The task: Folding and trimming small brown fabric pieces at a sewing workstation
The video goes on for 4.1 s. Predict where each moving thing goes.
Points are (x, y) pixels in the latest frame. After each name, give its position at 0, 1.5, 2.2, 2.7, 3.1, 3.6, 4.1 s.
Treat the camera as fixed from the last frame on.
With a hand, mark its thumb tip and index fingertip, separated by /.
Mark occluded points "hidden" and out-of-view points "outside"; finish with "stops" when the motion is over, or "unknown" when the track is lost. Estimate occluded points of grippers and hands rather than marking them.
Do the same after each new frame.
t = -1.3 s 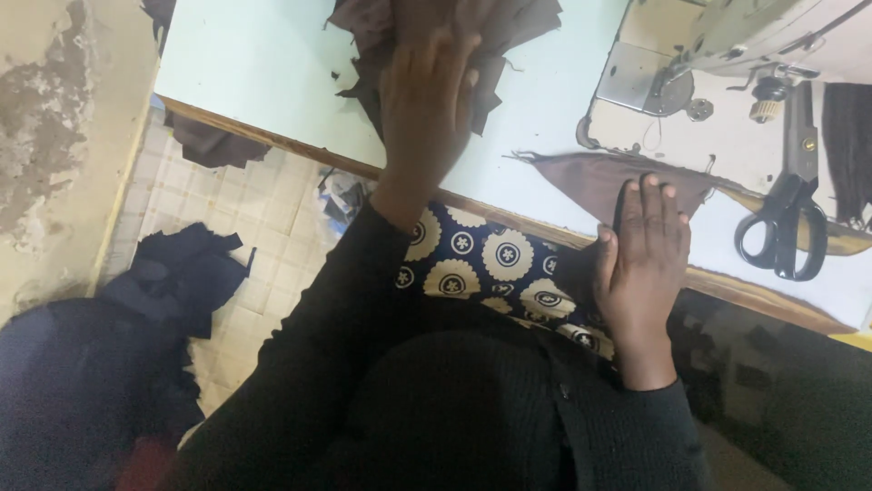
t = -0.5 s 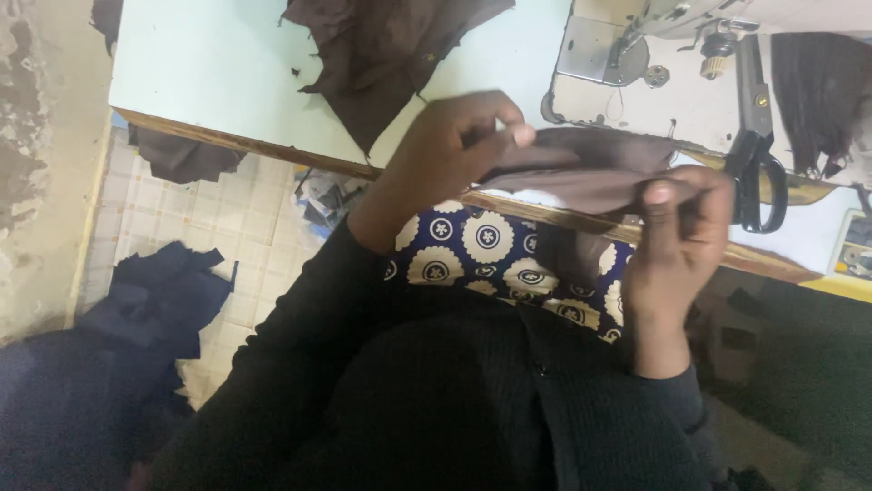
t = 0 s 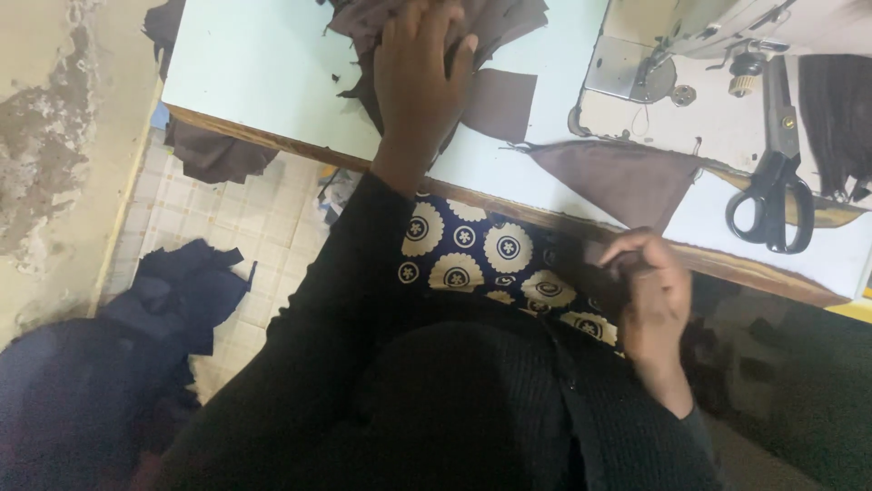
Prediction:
small brown fabric piece: (606, 270) (575, 246) (634, 261) (664, 270) (699, 256) (641, 254) (632, 225)
small brown fabric piece: hidden hidden (598, 256) (630, 175) (656, 156) stops
left hand: (469, 42)/(456, 26) outside (568, 221)/(579, 215) (562, 148)/(558, 146) (608, 176)/(606, 147) (613, 255)/(622, 203) (590, 207)/(590, 216)
right hand: (646, 262)/(603, 262) (574, 186)/(572, 159) (606, 256)/(607, 253) (670, 180)/(686, 186) (682, 217)/(704, 205) (675, 218)/(677, 214) (702, 198)/(703, 199)

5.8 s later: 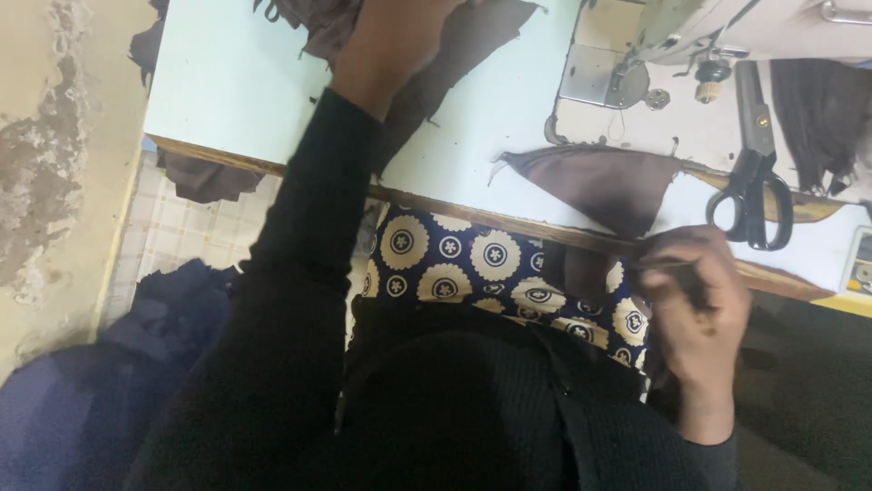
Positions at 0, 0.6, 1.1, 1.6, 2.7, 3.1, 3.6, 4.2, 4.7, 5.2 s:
black-handled scissors: (755, 161) (755, 161) (755, 161) (755, 161) (755, 161) (755, 161) (755, 161) (755, 161) (734, 201) (622, 350)
stack of folded brown fabric triangles: (606, 184) (606, 184) (606, 184) (606, 184) (606, 184) (606, 184) (598, 183) (559, 218) (557, 224) (561, 232)
small brown fabric piece: (661, 280) (636, 294) (596, 301) (630, 269) (609, 245) (584, 239) (594, 187) hidden hidden hidden
small brown fabric piece: hidden (469, 92) (550, 258) (599, 185) (610, 173) (610, 173) hidden hidden hidden hidden
left hand: (443, 18)/(477, 2) (468, 70)/(462, 68) (534, 211)/(527, 216) (543, 158)/(540, 151) (620, 266)/(644, 217) (552, 223)/(555, 204) (544, 170)/(537, 153) (577, 264)/(563, 249) (561, 261)/(559, 270) (574, 256)/(569, 255)
right hand: (656, 267)/(650, 262) (630, 273)/(615, 276) (579, 287)/(584, 286) (648, 187)/(668, 199) (624, 234)/(616, 237) (627, 223)/(625, 212) (648, 177)/(693, 157) (574, 234)/(546, 217) (718, 272)/(740, 244) (630, 403)/(615, 396)

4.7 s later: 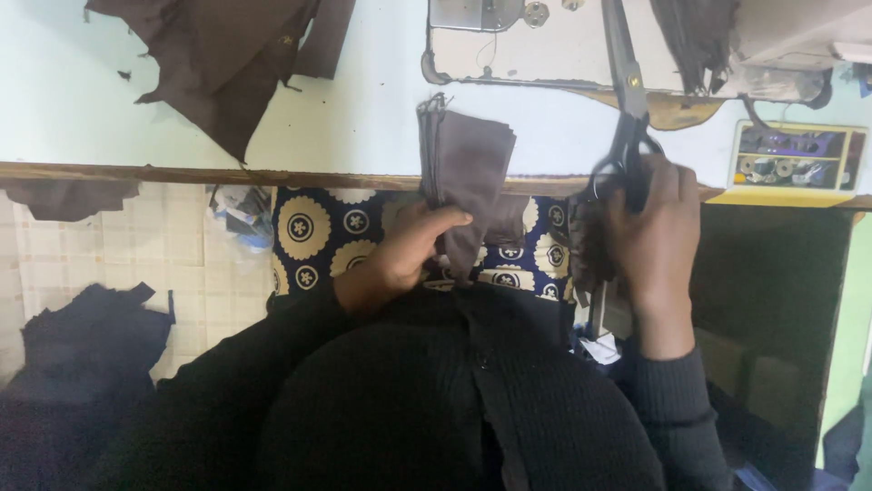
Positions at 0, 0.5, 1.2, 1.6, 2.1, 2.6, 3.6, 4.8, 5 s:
black-handled scissors: (631, 120) (549, 288) (525, 269) (516, 260) (510, 252) (524, 269) (509, 248) (621, 120) (621, 120)
stack of folded brown fabric triangles: (463, 177) (466, 182) (472, 187) (470, 193) (478, 215) (474, 211) (479, 231) (393, 231) (400, 218)
left hand: (473, 216)/(473, 226) (484, 210)/(481, 208) (481, 220)/(480, 219) (483, 225)/(487, 219) (482, 215)/(485, 222) (479, 209)/(488, 210) (492, 233)/(500, 238) (408, 196)/(410, 200) (408, 187)/(408, 193)
right hand: (624, 196)/(640, 165) (563, 341)/(550, 335) (516, 324)/(527, 322) (513, 319)/(524, 312) (492, 317)/(505, 286) (522, 327)/(527, 325) (481, 303)/(502, 281) (470, 227)/(489, 225) (548, 231)/(552, 220)

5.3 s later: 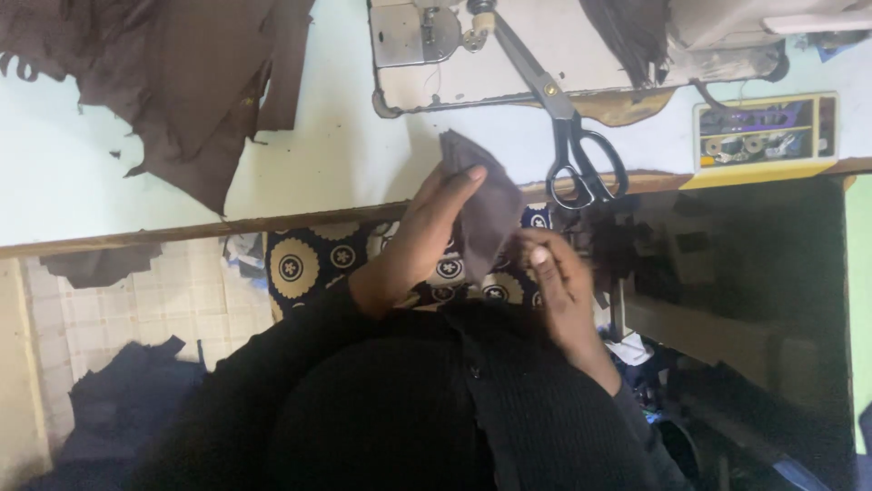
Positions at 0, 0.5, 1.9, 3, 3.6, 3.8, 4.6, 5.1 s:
stack of folded brown fabric triangles: (484, 205) outside (532, 41) stops
small brown fabric piece: hidden hidden (413, 140) (440, 157) (465, 217) (489, 252) (432, 168) hidden
small brown fabric piece: hidden hidden hidden hidden hidden (380, 132) (390, 227) (394, 173)
left hand: (492, 177)/(501, 160) (613, 5)/outside (429, 209)/(433, 174) (199, 28)/outside outside (419, 111)/(429, 110) (384, 204)/(387, 203) (372, 168)/(360, 169)
right hand: (539, 243)/(520, 248) (649, 76)/(638, 92) (441, 141)/(452, 105) (450, 136)/(452, 148) (487, 220)/(477, 227) (515, 244)/(507, 250) (465, 225)/(462, 224) (474, 148)/(491, 131)

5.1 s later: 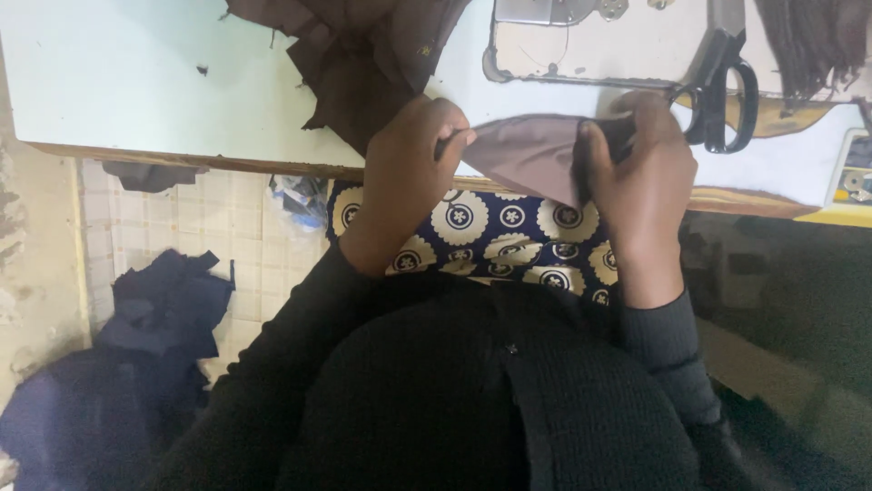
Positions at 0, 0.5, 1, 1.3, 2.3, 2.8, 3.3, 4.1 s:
small brown fabric piece: (534, 157) (583, 131) (583, 131) (583, 131) hidden hidden hidden hidden
small brown fabric piece: hidden hidden (520, 149) (569, 177) (588, 138) stops
small brown fabric piece: hidden hidden hidden hidden hidden (544, 157) (570, 241) (562, 265)
left hand: (469, 135)/(458, 133) (404, 28)/(392, 56) (474, 135)/(499, 131) (512, 157)/(521, 145) (401, 4)/outside (490, 153)/(508, 138) outside (544, 186)/(554, 184)
right hand: (586, 132)/(613, 116) (503, 191)/(523, 119) (557, 192)/(601, 108) (612, 155)/(619, 148) (506, 186)/(539, 115) (566, 172)/(525, 164) (582, 242)/(569, 248) (537, 220)/(545, 209)

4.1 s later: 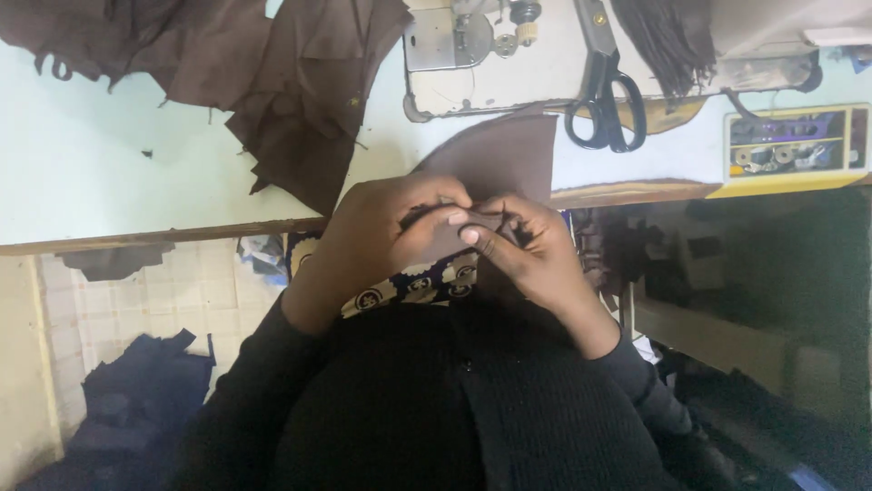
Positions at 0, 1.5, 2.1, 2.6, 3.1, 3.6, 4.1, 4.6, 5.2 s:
small brown fabric piece: (501, 273) (488, 234) (465, 162) stops
small brown fabric piece: (443, 235) (481, 156) hidden hidden hidden hidden hidden hidden hidden
small brown fabric piece: hidden hidden hidden hidden (386, 142) (386, 142) (347, 132) (438, 214) (520, 234)
left hand: (459, 204)/(471, 201) (470, 233)/(476, 219) (397, 156)/(383, 136) outside (267, 91)/(269, 89) (357, 130)/(362, 123) (356, 153)/(348, 142) (440, 222)/(445, 197) (338, 104)/(299, 89)
right hand: (470, 236)/(475, 225) (521, 179)/(533, 174) (514, 122)/(539, 110) (520, 126)/(537, 113) (521, 126)/(531, 125) (486, 177)/(498, 143) (442, 216)/(451, 153) (463, 224)/(453, 172) (531, 208)/(527, 205)

